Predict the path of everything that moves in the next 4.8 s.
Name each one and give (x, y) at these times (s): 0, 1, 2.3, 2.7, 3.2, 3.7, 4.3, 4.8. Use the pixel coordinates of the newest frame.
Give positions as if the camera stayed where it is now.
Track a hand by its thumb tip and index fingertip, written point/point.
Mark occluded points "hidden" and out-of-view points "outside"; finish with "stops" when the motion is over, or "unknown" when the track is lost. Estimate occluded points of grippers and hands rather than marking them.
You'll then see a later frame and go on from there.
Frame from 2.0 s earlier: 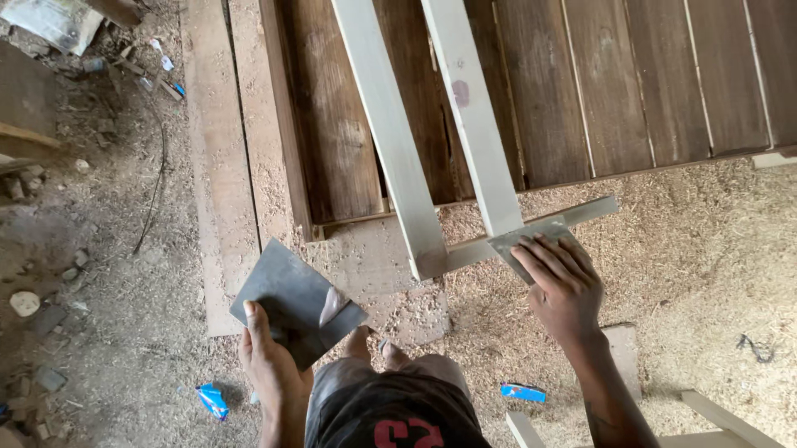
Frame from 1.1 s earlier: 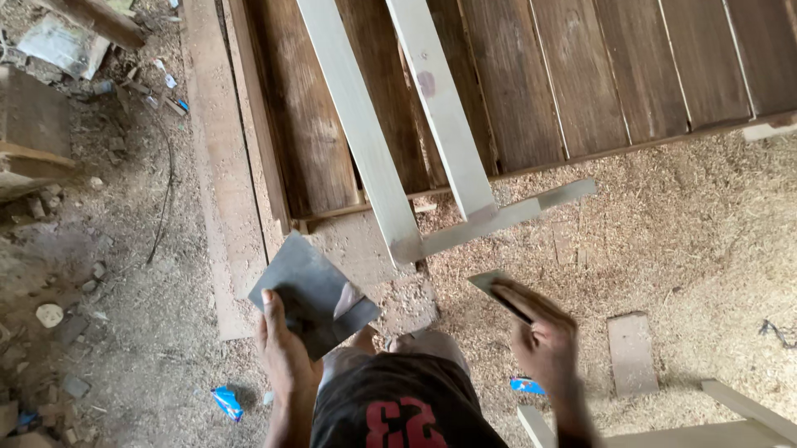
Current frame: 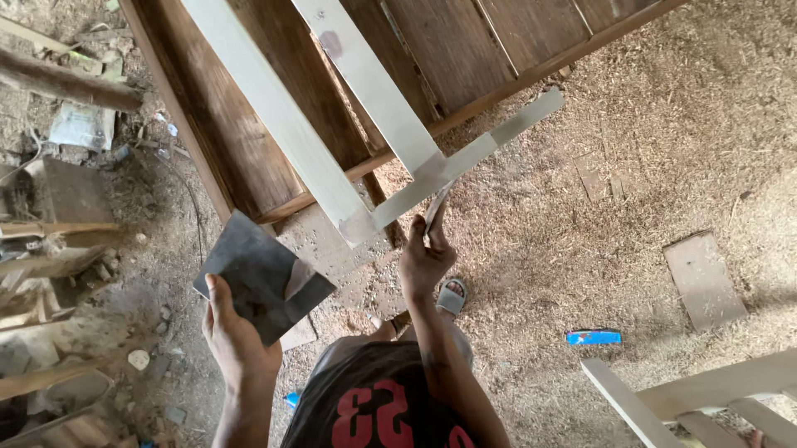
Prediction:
large dark metal scraper with putty: (263, 276) (348, 265) (252, 245) (269, 236) (275, 242) (245, 294) (233, 263) (184, 316)
small shiny metal scraper: (437, 209) (434, 299) (411, 237) (462, 206) (402, 243) (437, 218) (405, 256) (376, 255)
left hand: (209, 281)/(235, 268) (308, 277)/(333, 309) (198, 247)/(216, 235) (213, 237)/(230, 224) (219, 247)/(237, 235) (190, 302)/(220, 287) (175, 271)/(202, 253) (129, 319)/(162, 303)
right hand: (420, 223)/(423, 213) (420, 326)/(409, 315) (410, 245)/(408, 233) (460, 216)/(463, 206) (423, 255)/(416, 241) (430, 223)/(435, 206) (410, 271)/(408, 257) (368, 264)/(363, 264)

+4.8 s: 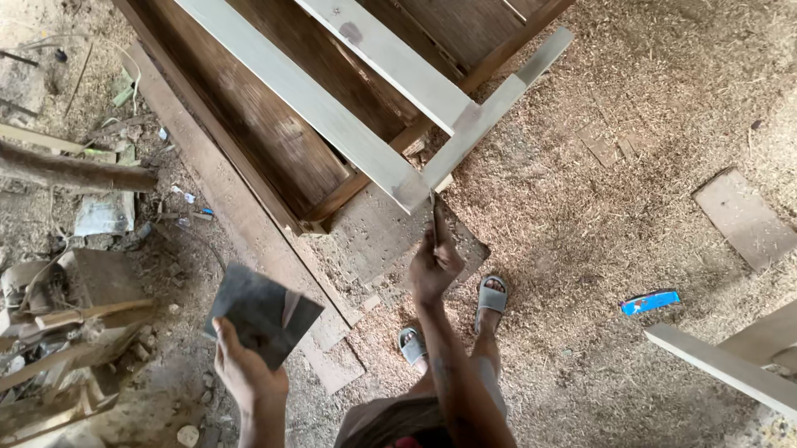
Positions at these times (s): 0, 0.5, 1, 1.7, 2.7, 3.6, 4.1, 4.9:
large dark metal scraper with putty: (261, 315) (256, 342) (268, 338) (294, 305) (303, 322) (152, 354) outside outside
small shiny metal scraper: (435, 218) (419, 253) (422, 238) (475, 177) (376, 296) (233, 288) (2, 172) outside
left hand: (213, 320)/(236, 309) (210, 345)/(234, 334) (222, 337)/(245, 327) (248, 304)/(270, 295) (253, 348)/(282, 326) (113, 375)/(128, 358) outside outside
right hand: (428, 229)/(424, 229) (412, 255)/(411, 249) (417, 238)/(420, 223) (475, 188)/(477, 174) (395, 301)/(369, 299) (239, 295)/(236, 284) (18, 180)/outside outside

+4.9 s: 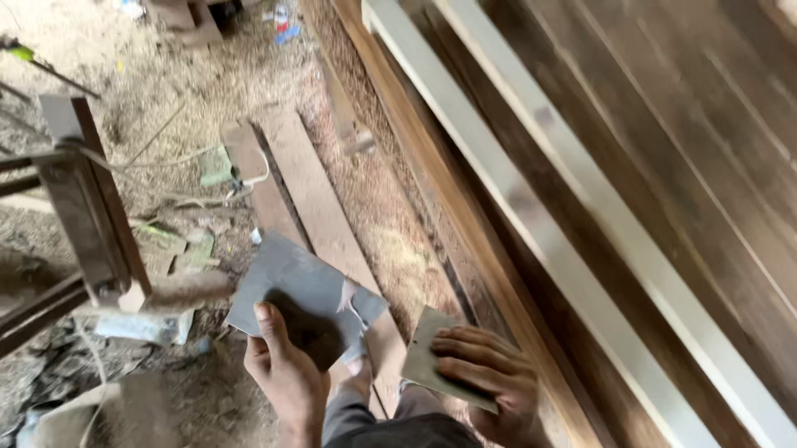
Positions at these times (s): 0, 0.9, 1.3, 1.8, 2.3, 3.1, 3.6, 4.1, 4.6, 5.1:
large dark metal scraper with putty: (306, 301) (342, 188) (338, 150) (362, 82) (430, 85) (425, 113) (424, 112) (447, 96) (526, 88) (478, 74)
small shiny metal scraper: (446, 358) (453, 211) (410, 187) (543, 258) (620, 218) (536, 191) (530, 211) (573, 182) (587, 115) (560, 180)
left hand: (266, 303)/(294, 300) (306, 195)/(331, 233) (298, 145)/(318, 180) (332, 48)/(351, 69) (422, 50)/(430, 77) (413, 89)/(411, 92) (405, 96)/(415, 89) (434, 82)/(439, 79) (511, 69)/(508, 99) (464, 50)/(455, 82)
right hand: (444, 371)/(435, 352) (438, 232)/(435, 213) (398, 205)/(391, 187) (539, 267)/(540, 266) (614, 229)/(619, 210) (549, 198)/(536, 189) (549, 229)/(531, 205) (583, 189)/(578, 182) (578, 122)/(575, 109) (567, 185)/(562, 178)

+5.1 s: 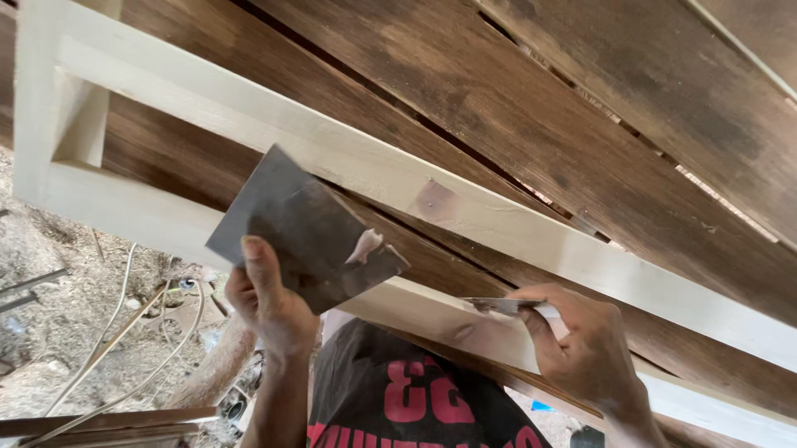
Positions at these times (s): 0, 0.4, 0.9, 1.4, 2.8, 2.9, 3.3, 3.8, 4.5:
large dark metal scraper with putty: (303, 233) (286, 246) (283, 244) (287, 250) (282, 245) (283, 247) (282, 244) (288, 250) (283, 258)
small shiny metal scraper: (508, 305) (492, 296) (485, 326) (511, 329) (515, 336) (521, 337) (481, 299) (467, 309) (464, 410)
left hand: (249, 248)/(279, 282) (256, 267)/(256, 254) (265, 271)/(253, 253) (261, 277)/(248, 260) (281, 271)/(245, 265) (279, 273)/(245, 262) (272, 273)/(241, 257) (279, 274)/(244, 270) (269, 286)/(241, 274)
right hand: (521, 312)/(511, 300) (510, 300)/(496, 290) (510, 353)/(484, 325) (545, 337)/(522, 323) (556, 359)/(520, 336) (558, 352)/(527, 334) (514, 319)/(499, 298) (507, 334)/(477, 303) (479, 413)/(482, 395)

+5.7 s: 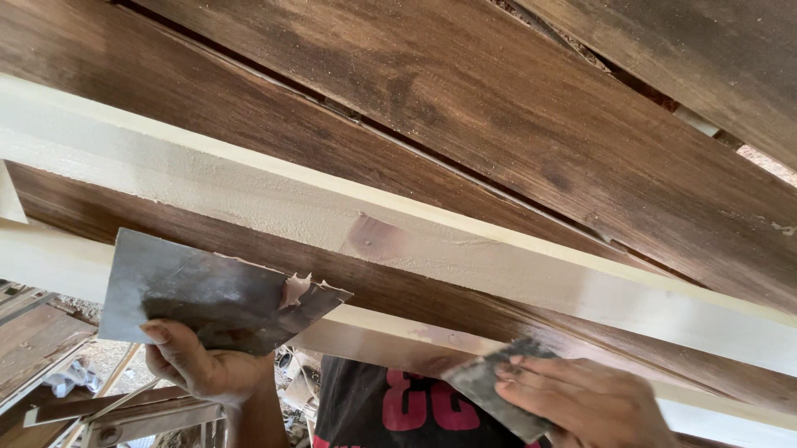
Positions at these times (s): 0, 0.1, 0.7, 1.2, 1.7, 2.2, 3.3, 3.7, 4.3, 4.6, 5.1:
large dark metal scraper with putty: (209, 295) (211, 291) (305, 345) (206, 443) (252, 428) (220, 269) (210, 284) (207, 289) (202, 291) (220, 280) (227, 361)
small shiny metal scraper: (504, 386) (508, 374) outside outside outside (472, 342) (453, 355) (468, 378) (464, 336) (449, 334) (396, 350)
left hand: (255, 293)/(156, 322) (263, 296)/(164, 331) (234, 364)/(285, 333) outside (203, 445)/(260, 446) (160, 299)/(214, 322) (214, 314)/(162, 318) (190, 325)/(160, 302) (245, 279)/(148, 322) (248, 288)/(175, 319) (164, 369)/(206, 353)
right hand: (541, 394)/(504, 378) (541, 379)/(515, 367) outside outside outside (500, 354)/(480, 321) (487, 378)/(456, 352) (478, 399)/(463, 365) (511, 353)/(481, 334) (492, 347)/(466, 329) (422, 372)/(418, 360)

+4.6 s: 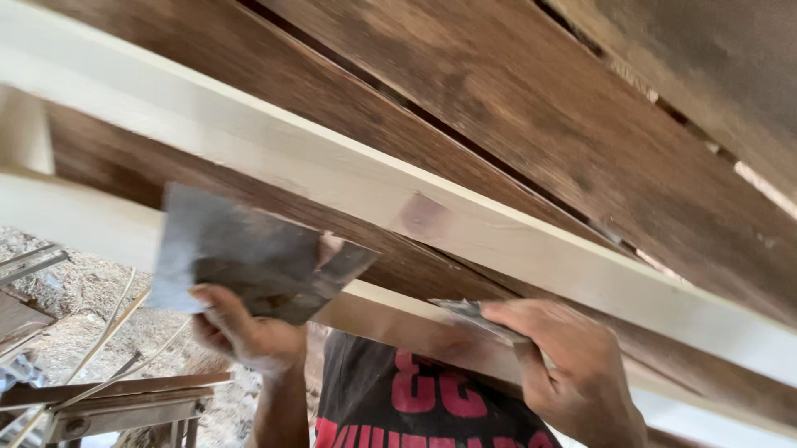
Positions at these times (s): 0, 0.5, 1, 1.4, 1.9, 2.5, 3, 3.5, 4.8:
large dark metal scraper with putty: (253, 255) (265, 331) (62, 371) outside outside outside (108, 283) (90, 292) (58, 259)
small shiny metal scraper: (479, 319) (438, 326) outside outside outside outside (53, 201) (7, 162) outside
left hand: (277, 266)/(208, 288) (200, 334)/(242, 322) (3, 372)/(65, 381) outside outside outside (82, 289)/(96, 288) (62, 305)/(85, 298) (25, 271)/(48, 263)
right hand: (520, 333)/(499, 313) (462, 349)/(463, 334) outside outside outside outside (104, 219)/(35, 220) (53, 171)/outside outside

